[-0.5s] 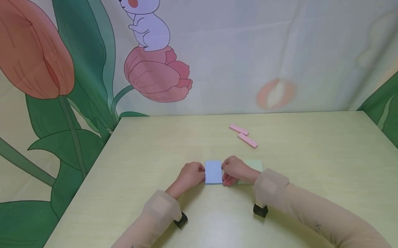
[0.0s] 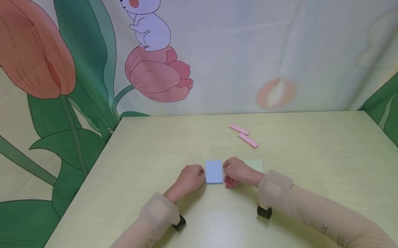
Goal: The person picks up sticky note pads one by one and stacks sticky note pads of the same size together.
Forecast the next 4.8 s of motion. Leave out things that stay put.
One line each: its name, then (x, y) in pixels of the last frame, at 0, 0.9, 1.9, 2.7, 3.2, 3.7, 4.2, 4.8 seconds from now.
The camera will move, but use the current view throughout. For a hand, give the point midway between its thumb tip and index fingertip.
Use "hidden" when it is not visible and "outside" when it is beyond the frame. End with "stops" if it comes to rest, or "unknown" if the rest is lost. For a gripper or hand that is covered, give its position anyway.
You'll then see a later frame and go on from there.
left hand: (199, 170) (200, 177) (200, 178) (201, 174) (206, 168) (215, 160) (220, 151) (226, 144)
right hand: (217, 164) (208, 153) (208, 153) (215, 149) (222, 145) (228, 142) (235, 136) (239, 134)

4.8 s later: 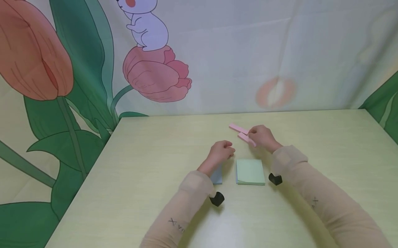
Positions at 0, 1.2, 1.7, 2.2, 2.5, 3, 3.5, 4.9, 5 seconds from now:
narrow pink sticky note pad: (247, 140) (246, 140) (245, 140) (245, 142) (246, 145) (248, 146) (248, 146) (262, 153) (262, 154)
left hand: (225, 144) (233, 142) (235, 142) (237, 143) (236, 145) (231, 145) (235, 146) (247, 150) (247, 150)
right hand: (239, 133) (240, 137) (241, 138) (240, 140) (241, 142) (242, 139) (243, 143) (254, 148) (255, 149)

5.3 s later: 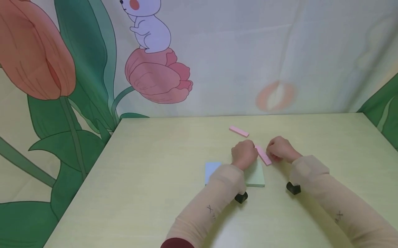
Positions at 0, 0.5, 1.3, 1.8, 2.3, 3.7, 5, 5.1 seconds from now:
narrow pink sticky note pad: (264, 156) (265, 155) (272, 160) (275, 162) (277, 163) (279, 174) (279, 178) (279, 178)
left hand: (243, 149) (247, 152) (253, 155) (255, 156) (257, 159) (262, 170) (249, 167) (246, 165)
right hand: (256, 149) (254, 148) (260, 153) (264, 153) (264, 156) (266, 164) (264, 162) (262, 163)

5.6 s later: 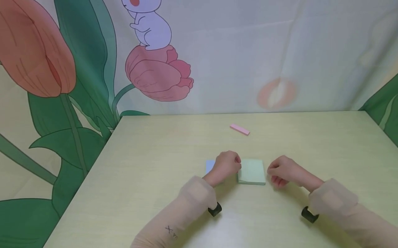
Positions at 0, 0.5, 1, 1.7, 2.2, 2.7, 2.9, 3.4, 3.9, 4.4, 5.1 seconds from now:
left hand: (230, 161) (225, 168) (226, 170) (226, 171) (226, 171) (225, 159) (225, 153) (225, 144) (224, 140) (226, 137) (229, 135)
right hand: (256, 169) (254, 173) (252, 174) (252, 173) (252, 172) (253, 160) (252, 155) (249, 144) (243, 134) (238, 127) (235, 126)

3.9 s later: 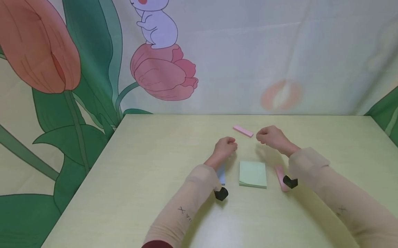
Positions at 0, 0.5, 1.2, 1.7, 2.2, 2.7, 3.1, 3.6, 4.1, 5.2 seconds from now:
narrow pink sticky note pad: (243, 131) (243, 131) (243, 131) (242, 130) (241, 132) (243, 133) (246, 135) (246, 136) (247, 138) (249, 142)
left hand: (228, 141) (230, 138) (232, 136) (235, 136) (235, 135) (237, 137) (237, 139) (232, 135) (234, 136) (236, 142)
right hand: (247, 136) (242, 128) (238, 127) (236, 129) (235, 131) (238, 132) (240, 135) (240, 130) (239, 132) (243, 137)

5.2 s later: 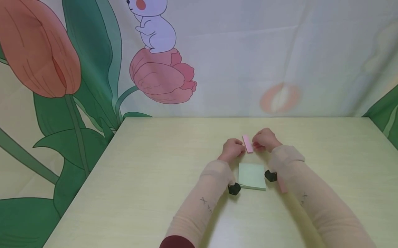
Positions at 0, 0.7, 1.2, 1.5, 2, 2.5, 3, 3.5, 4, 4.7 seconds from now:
narrow pink sticky note pad: (248, 144) (248, 146) (248, 149) (249, 151) (251, 153) (252, 156) (251, 158) (251, 158) (253, 156) (260, 154)
left hand: (234, 144) (237, 148) (237, 151) (238, 153) (239, 154) (228, 149) stops
right hand: (242, 139) (241, 144) (241, 146) (242, 147) (243, 149) (239, 146) (238, 149) (238, 149) (238, 147) (246, 146)

